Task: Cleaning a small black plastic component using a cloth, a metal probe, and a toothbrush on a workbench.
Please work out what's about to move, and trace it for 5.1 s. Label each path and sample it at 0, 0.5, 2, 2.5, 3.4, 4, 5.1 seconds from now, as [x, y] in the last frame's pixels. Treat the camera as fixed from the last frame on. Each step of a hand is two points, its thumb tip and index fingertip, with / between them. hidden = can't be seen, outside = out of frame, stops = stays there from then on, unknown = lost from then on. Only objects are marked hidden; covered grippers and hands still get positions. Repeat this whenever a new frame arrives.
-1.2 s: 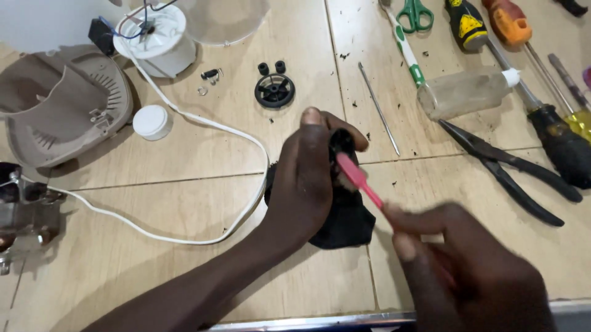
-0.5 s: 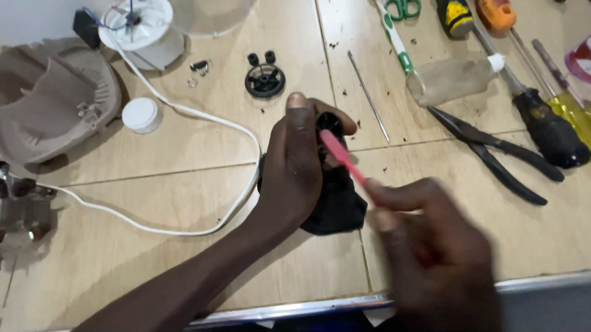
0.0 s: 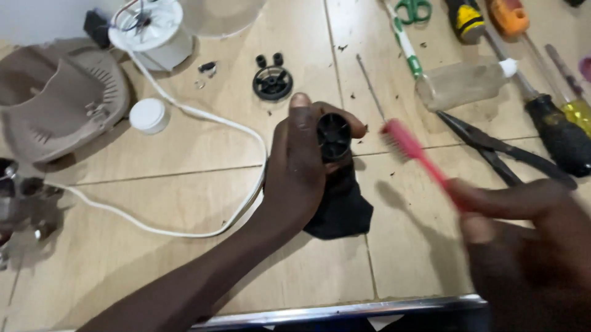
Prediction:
pink toothbrush: [434, 171] [378, 189] [422, 154] [359, 187] [347, 188] [435, 157] [385, 177]
left hand: [298, 97]/[360, 132] [306, 101]/[363, 141] [310, 91]/[369, 145] [308, 98]/[368, 144] [302, 97]/[360, 137] [304, 94]/[362, 137] [307, 78]/[341, 128]
right hand: [469, 224]/[452, 203] [398, 225]/[384, 213] [436, 182]/[430, 173] [382, 226]/[368, 226] [359, 228]/[344, 221] [460, 192]/[455, 182] [409, 214]/[400, 201]

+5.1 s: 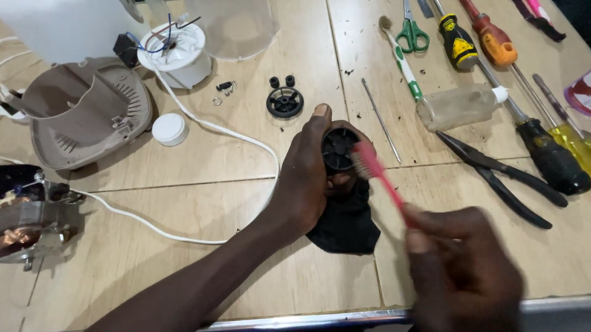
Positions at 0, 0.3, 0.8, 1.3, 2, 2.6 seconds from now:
pink toothbrush: [393, 195] [381, 204] [390, 182] [362, 189] [417, 164] [364, 176]
round black ribbed plastic coupler: [341, 149] [349, 155] [346, 155] [340, 147] [328, 140] [336, 144]
left hand: [323, 104]/[352, 149] [318, 112]/[371, 160] [321, 114]/[366, 163] [312, 113]/[363, 150] [321, 98]/[347, 106] [305, 99]/[353, 122]
right hand: [416, 229]/[407, 217] [403, 227]/[392, 227] [403, 212]/[401, 212] [379, 214]/[385, 222] [424, 189]/[427, 175] [379, 198]/[374, 199]

